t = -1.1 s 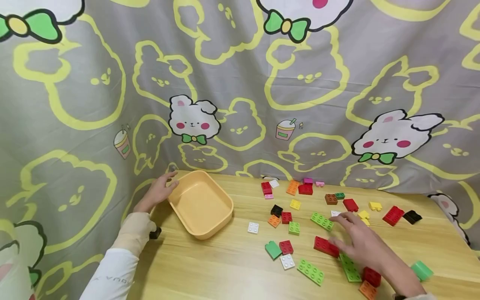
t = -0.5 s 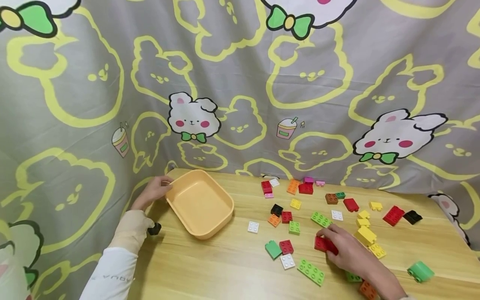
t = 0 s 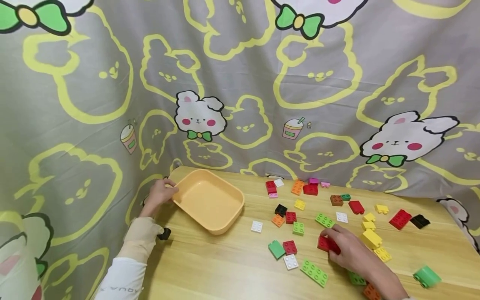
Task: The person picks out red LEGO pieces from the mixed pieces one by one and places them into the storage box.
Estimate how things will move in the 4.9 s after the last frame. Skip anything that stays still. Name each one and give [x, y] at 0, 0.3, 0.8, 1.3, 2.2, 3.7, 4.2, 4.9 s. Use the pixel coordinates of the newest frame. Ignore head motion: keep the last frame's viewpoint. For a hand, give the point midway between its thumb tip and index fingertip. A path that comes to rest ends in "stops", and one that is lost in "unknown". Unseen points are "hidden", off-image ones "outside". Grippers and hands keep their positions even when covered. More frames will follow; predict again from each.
light orange storage box: [208, 201] [216, 199] [229, 195] [235, 196] stops
long red LEGO brick: [328, 244] [326, 243] [315, 222] [286, 204] [236, 192] [216, 204] stops
left hand: [175, 189] [182, 192] [194, 194] [201, 197] stops
right hand: [325, 248] [323, 244] [313, 221] [284, 205] [234, 192] [217, 207] [223, 195] [269, 173]

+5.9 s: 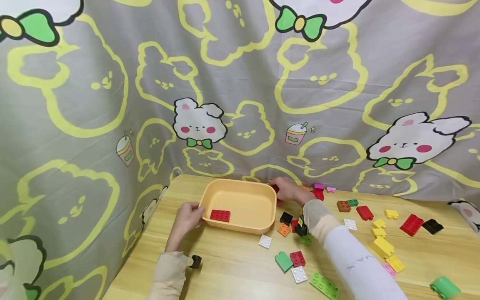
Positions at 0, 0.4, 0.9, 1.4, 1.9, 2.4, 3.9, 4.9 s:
small red LEGO brick: [275, 189] [276, 191] [279, 194] [289, 190] [283, 184] [259, 198] [233, 214] [235, 217]
right hand: [270, 194] [273, 197] [277, 199] [286, 194] [279, 188] [256, 200] [234, 220] [265, 218]

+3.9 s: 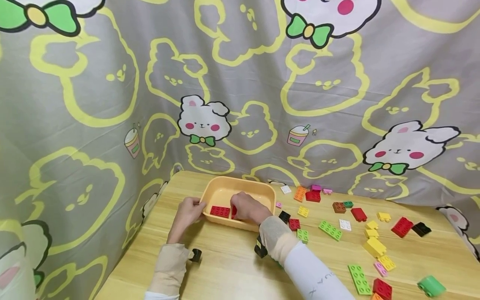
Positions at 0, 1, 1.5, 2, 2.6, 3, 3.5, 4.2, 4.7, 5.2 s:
square red LEGO brick: [295, 256] [295, 256] [295, 256] [294, 254] [294, 253] [295, 251] [297, 247] [285, 214] [267, 206] [253, 209]
right hand: [235, 217] [267, 214] [286, 244] [290, 257] [290, 260] [291, 256] [293, 251] [280, 216] [262, 209] [249, 211]

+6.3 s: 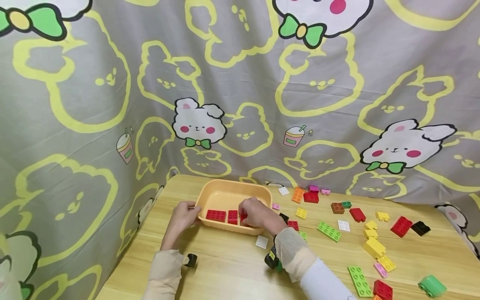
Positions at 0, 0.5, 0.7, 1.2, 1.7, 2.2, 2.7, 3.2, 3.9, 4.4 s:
right hand: [242, 222] [249, 210] [260, 209] [283, 214] [293, 217] [292, 223] [289, 228] [289, 229] [291, 222] [290, 219]

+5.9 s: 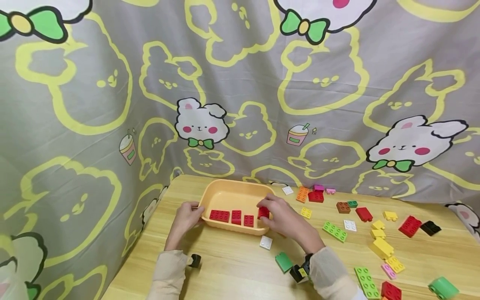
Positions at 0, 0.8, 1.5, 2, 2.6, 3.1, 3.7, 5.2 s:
right hand: [259, 215] [260, 222] [255, 217] [265, 220] [285, 221] [302, 206] [310, 198] [304, 197]

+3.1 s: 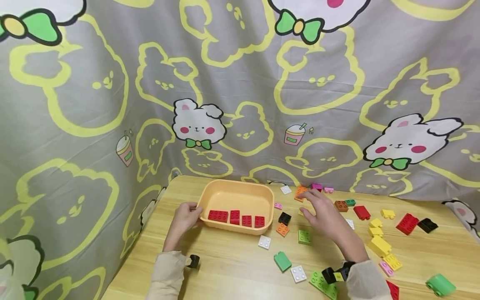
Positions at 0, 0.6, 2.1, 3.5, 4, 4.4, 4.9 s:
rounded red LEGO brick: [313, 195] [312, 196] [305, 194] [258, 203] [255, 207] stops
right hand: [300, 205] [308, 197] [302, 196] [255, 210] [256, 211] [257, 211] [258, 206]

